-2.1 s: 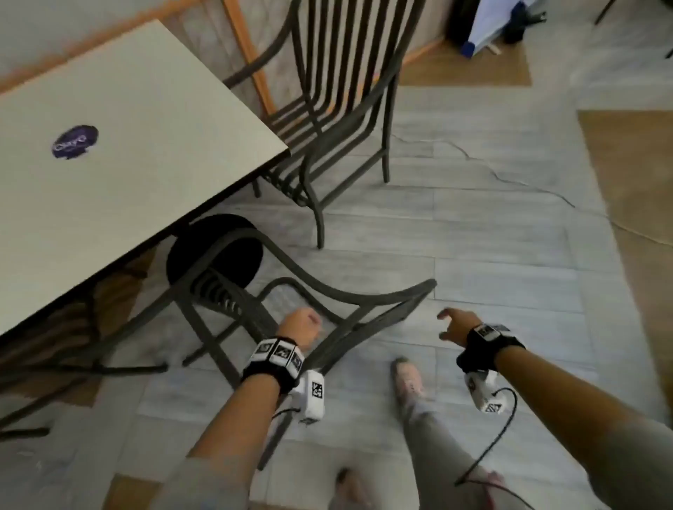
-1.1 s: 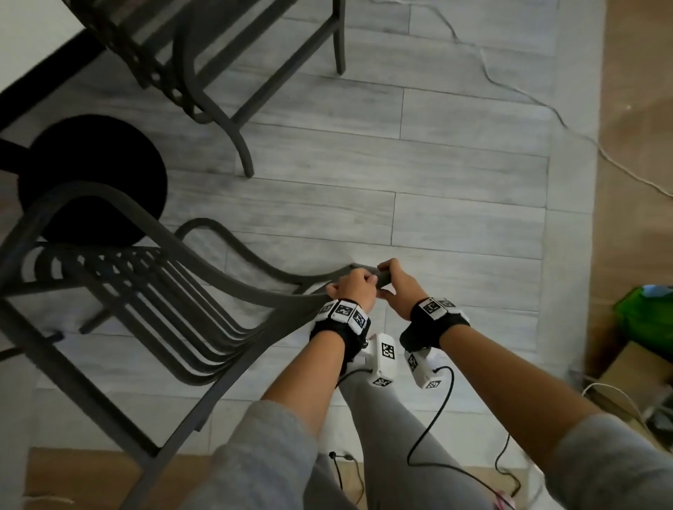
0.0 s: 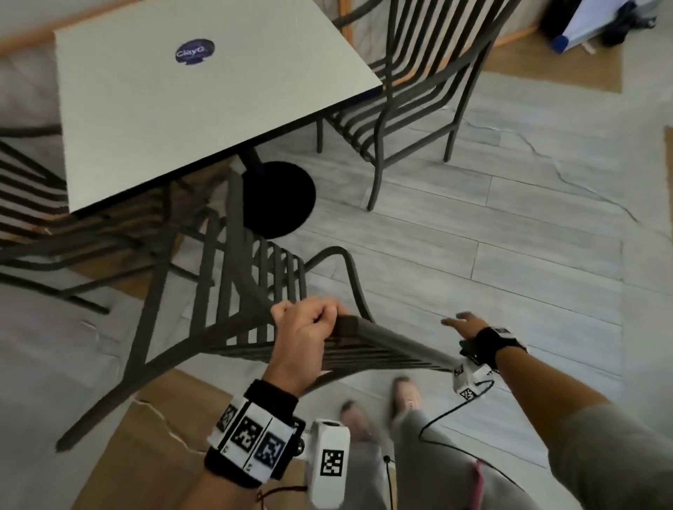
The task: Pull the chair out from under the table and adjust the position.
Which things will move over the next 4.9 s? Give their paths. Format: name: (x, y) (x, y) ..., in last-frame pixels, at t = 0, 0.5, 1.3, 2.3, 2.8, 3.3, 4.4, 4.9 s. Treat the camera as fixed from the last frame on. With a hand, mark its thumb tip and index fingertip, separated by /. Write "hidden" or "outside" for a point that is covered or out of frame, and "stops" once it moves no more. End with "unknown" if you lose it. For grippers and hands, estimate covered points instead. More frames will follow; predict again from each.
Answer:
dark slatted metal armchair: (263, 310) (271, 331) (282, 325) (296, 305) (293, 311) (285, 278) (263, 234) (223, 242)
left hand: (334, 307)/(355, 330) (322, 315)/(351, 338) (151, 388)/(163, 419) (163, 397)/(172, 397) (194, 418)/(202, 412) (189, 397)/(193, 363) (110, 326)/(110, 313) outside
right hand: (441, 321)/(457, 319) (472, 345)/(476, 355) (447, 278)/(484, 270) (403, 293)/(418, 299) (384, 337)/(390, 317) (367, 282)/(356, 285) (258, 264)/(249, 256) outside

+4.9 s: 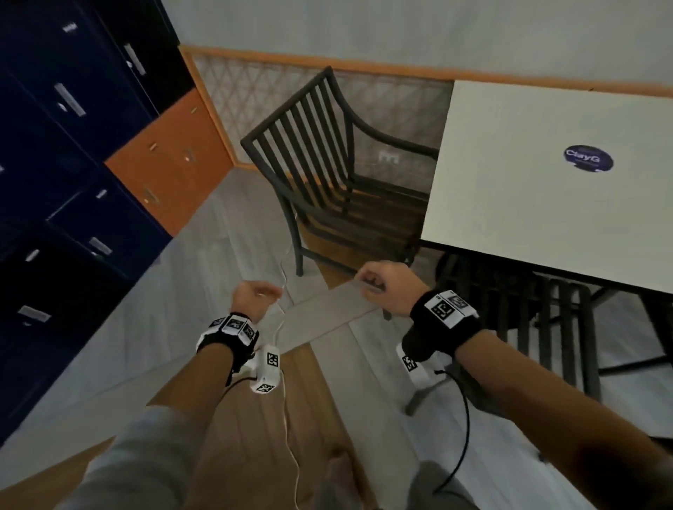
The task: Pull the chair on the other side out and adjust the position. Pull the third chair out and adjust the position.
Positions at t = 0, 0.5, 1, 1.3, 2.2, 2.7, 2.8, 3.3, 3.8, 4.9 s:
dark slatted metal armchair: (342, 189) (342, 189) (332, 176) (335, 177) (343, 181) (349, 189) stops
left hand: (272, 300)/(280, 296) (295, 216)/(305, 214) (318, 214)/(322, 212) (331, 217)/(335, 215) (349, 221)/(354, 219) (353, 232)/(364, 218) (358, 234)/(370, 221) (528, 256)/(538, 254) outside outside
right hand: (362, 291)/(360, 281) (349, 226)/(349, 218) (359, 237)/(356, 228) (376, 237)/(370, 228) (390, 240)/(389, 229) (379, 235)/(379, 223) (381, 238)/(381, 231) (617, 312)/(609, 311) outside outside

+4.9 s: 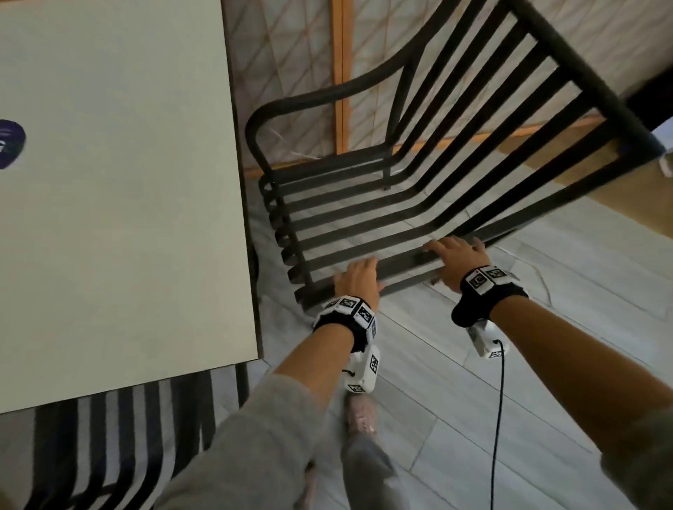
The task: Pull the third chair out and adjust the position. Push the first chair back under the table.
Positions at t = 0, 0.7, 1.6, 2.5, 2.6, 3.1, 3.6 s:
dark slatted metal armchair: (121, 452) (121, 452) (121, 452) (115, 437) (114, 434) (131, 423) (120, 417)
dark slatted metal armchair: (421, 184) (396, 189) (389, 187) outside stops
left hand: (382, 281)/(375, 256) (320, 283)/(323, 264) (327, 313)/(315, 269) outside outside outside outside
right hand: (443, 269)/(425, 246) (383, 267)/(374, 253) (359, 293)/(354, 265) outside outside outside outside

